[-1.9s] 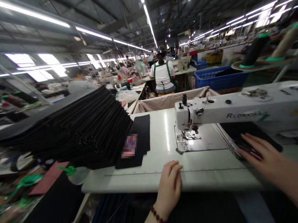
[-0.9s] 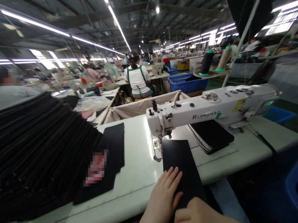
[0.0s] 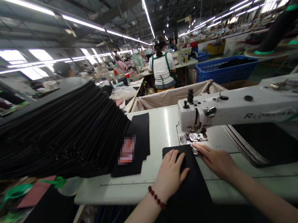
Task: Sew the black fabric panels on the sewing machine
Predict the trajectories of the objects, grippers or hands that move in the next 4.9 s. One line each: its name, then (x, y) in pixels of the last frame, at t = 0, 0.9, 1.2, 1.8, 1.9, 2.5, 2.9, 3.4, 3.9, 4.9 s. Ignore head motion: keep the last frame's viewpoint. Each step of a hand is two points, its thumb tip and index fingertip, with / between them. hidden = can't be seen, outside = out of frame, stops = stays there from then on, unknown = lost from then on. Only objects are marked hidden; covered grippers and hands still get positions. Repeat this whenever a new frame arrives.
black fabric panel with beige backing: (186, 183) (186, 167) (186, 165) (187, 167) (187, 168) (184, 164) (182, 157) (180, 148) (176, 133) (172, 122)
left hand: (188, 169)/(187, 155) (186, 154)/(190, 142) (189, 156)/(190, 142) (189, 156)/(190, 142) (189, 156)/(190, 142) (188, 156)/(190, 144) (188, 156)/(191, 143) (188, 156)/(190, 143) (188, 156)/(190, 143) (188, 152)/(189, 139)

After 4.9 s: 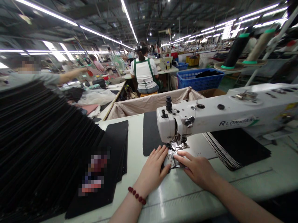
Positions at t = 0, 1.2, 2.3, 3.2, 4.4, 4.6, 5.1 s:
black fabric panel with beige backing: (152, 132) (151, 132) (164, 207) (177, 187) (175, 186) (193, 185) outside
thread snips: (177, 165) (180, 163) (210, 206) outside (227, 210) (264, 207) (291, 196)
left hand: (170, 165)/(171, 149) (166, 163)/(166, 146) outside/(184, 219) (217, 216)/(224, 214) (205, 222)/(207, 203) (167, 208)/(173, 195) outside
right hand: (187, 166)/(175, 156) (185, 166)/(176, 155) (221, 214)/(202, 191) outside (231, 216)/(221, 198) (251, 204)/(241, 197) (274, 196)/(268, 201)

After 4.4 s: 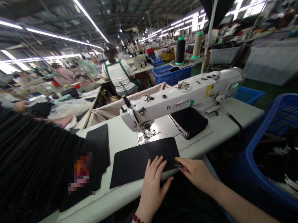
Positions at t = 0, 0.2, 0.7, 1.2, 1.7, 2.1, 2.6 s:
black fabric panel with beige backing: (144, 161) (155, 156) (159, 187) (154, 178) (160, 172) (166, 184) (142, 189)
thread snips: (181, 165) (193, 154) (200, 141) (204, 143) (202, 164) (199, 160) (173, 167)
left hand: (166, 177)/(166, 165) (140, 177)/(144, 168) (115, 187)/(108, 191) (107, 194)/(108, 187) (134, 201)/(136, 186) (151, 182)/(149, 165) (123, 180)/(126, 171)
right hand: (183, 168)/(177, 160) (187, 155)/(183, 153) (191, 144)/(192, 149) (195, 148)/(192, 146) (194, 167)/(196, 164) (185, 166)/(183, 160) (165, 172)/(165, 175)

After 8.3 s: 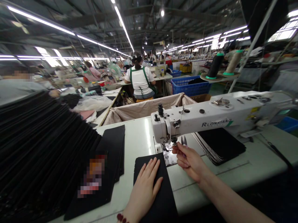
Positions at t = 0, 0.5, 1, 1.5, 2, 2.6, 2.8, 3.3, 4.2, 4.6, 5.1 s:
black fabric panel with beige backing: (155, 188) (155, 187) (156, 188) (160, 184) (161, 181) (160, 181) (161, 179) (158, 171) (154, 154) (151, 145) (148, 138)
thread snips: (184, 142) (184, 142) (171, 163) stops
left hand: (161, 178)/(161, 161) (161, 178)/(161, 161) (162, 180)/(162, 162) (167, 172)/(167, 156) (168, 173)/(167, 155) (166, 171)/(166, 154) (165, 171)/(167, 155) (164, 170)/(165, 156) (163, 169)/(164, 156) (163, 168)/(164, 155) (163, 167)/(163, 153)
right hand: (179, 142)/(175, 149) (179, 143)/(175, 149) (176, 163)/(168, 157) (176, 164)/(167, 154) stops

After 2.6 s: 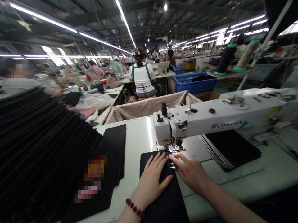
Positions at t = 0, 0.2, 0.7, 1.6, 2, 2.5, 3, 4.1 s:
black fabric panel with beige backing: (163, 187) (164, 185) (161, 176) (157, 157) (153, 146) (150, 139) hidden (149, 135)
left hand: (170, 176)/(170, 158) (169, 176)/(170, 159) (167, 175)/(169, 159) (166, 173)/(168, 159) stops

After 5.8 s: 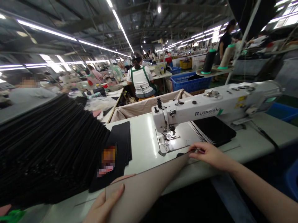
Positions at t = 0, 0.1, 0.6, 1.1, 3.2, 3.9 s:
black fabric panel with beige backing: (149, 189) (152, 184) (175, 184) (170, 168) (182, 156) (172, 167)
thread snips: (197, 151) (203, 146) (213, 143) (220, 170) (224, 163) (218, 167)
left hand: (124, 183)/(127, 176) (128, 179)/(130, 173) (130, 169)/(135, 166) (129, 188)/(137, 182) (210, 165)/(208, 168) (215, 187)/(210, 192)
right hand: (191, 156)/(188, 154) (195, 152)/(194, 152) (206, 147)/(207, 152) (223, 170)/(209, 166) (224, 166)/(222, 171) (218, 169)/(219, 173)

